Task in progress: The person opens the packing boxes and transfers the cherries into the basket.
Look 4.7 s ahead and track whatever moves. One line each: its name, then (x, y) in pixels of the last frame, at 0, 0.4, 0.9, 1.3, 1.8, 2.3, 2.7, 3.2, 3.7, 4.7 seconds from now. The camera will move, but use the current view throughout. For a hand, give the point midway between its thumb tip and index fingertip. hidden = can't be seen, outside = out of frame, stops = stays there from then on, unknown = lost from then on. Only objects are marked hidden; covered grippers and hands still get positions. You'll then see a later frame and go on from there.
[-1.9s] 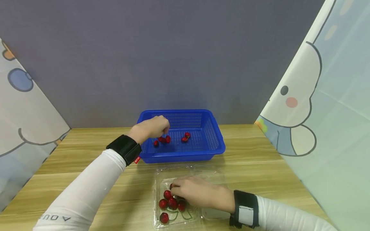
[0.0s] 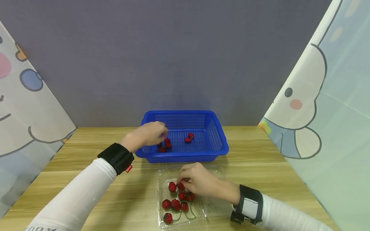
pair of red cherries: (176, 187) (180, 182) (182, 176) (185, 171) (190, 162) (193, 148) (196, 138) (197, 130) (197, 125) (198, 125)
left hand: (161, 141) (159, 140) (159, 141) (160, 146) (160, 151) (166, 167) (171, 179) (175, 197) (186, 204) (189, 212)
right hand: (178, 187) (181, 181) (185, 175) (189, 170) (195, 160) (199, 144) (202, 134) (201, 124) (200, 119) (199, 118)

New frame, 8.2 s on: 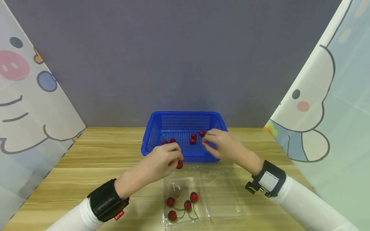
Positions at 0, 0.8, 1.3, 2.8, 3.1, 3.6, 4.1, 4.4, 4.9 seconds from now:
pair of red cherries: (179, 165) (175, 150) (173, 141) (173, 138) (173, 140) (175, 141) (178, 142) stops
pair of red cherries: (191, 201) (191, 201) (191, 201) hidden (186, 208) (185, 206) (185, 205) (185, 203) (185, 196)
left hand: (178, 163) (173, 146) (172, 138) (175, 133) (173, 137) (171, 139) stops
right hand: (203, 147) (197, 184) (192, 200) (185, 217) (185, 214) (183, 214) (183, 212) (184, 211) (182, 204)

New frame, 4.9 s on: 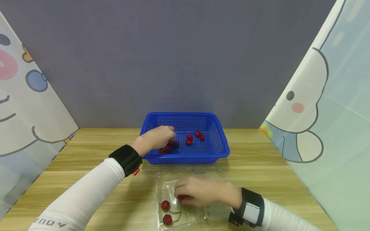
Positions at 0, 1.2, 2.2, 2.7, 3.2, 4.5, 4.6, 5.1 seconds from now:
pair of red cherries: (182, 198) (183, 185) (188, 176) (191, 169) (193, 157) (196, 131) (195, 129) (195, 123)
left hand: (167, 143) (170, 147) (166, 159) (167, 169) (172, 186) (172, 208) stops
right hand: (179, 207) (180, 189) (185, 179) (188, 170) (192, 157) (193, 128) (193, 126) (192, 119)

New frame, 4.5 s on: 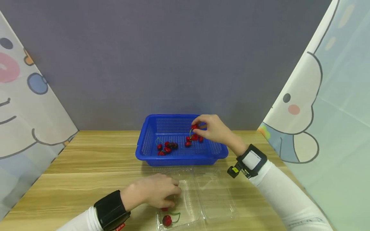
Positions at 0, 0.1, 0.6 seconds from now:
pair of red cherries: (195, 132) (195, 131) (194, 125)
right hand: (192, 130) (193, 128) (191, 121)

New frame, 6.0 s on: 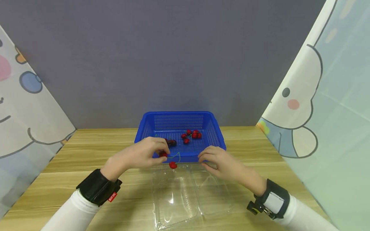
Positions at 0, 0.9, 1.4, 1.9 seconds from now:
pair of red cherries: (168, 160) (165, 141) (163, 137) (164, 136)
left hand: (166, 160) (162, 142) (162, 137) (160, 136)
right hand: (201, 168) (196, 196) (194, 201) (193, 203)

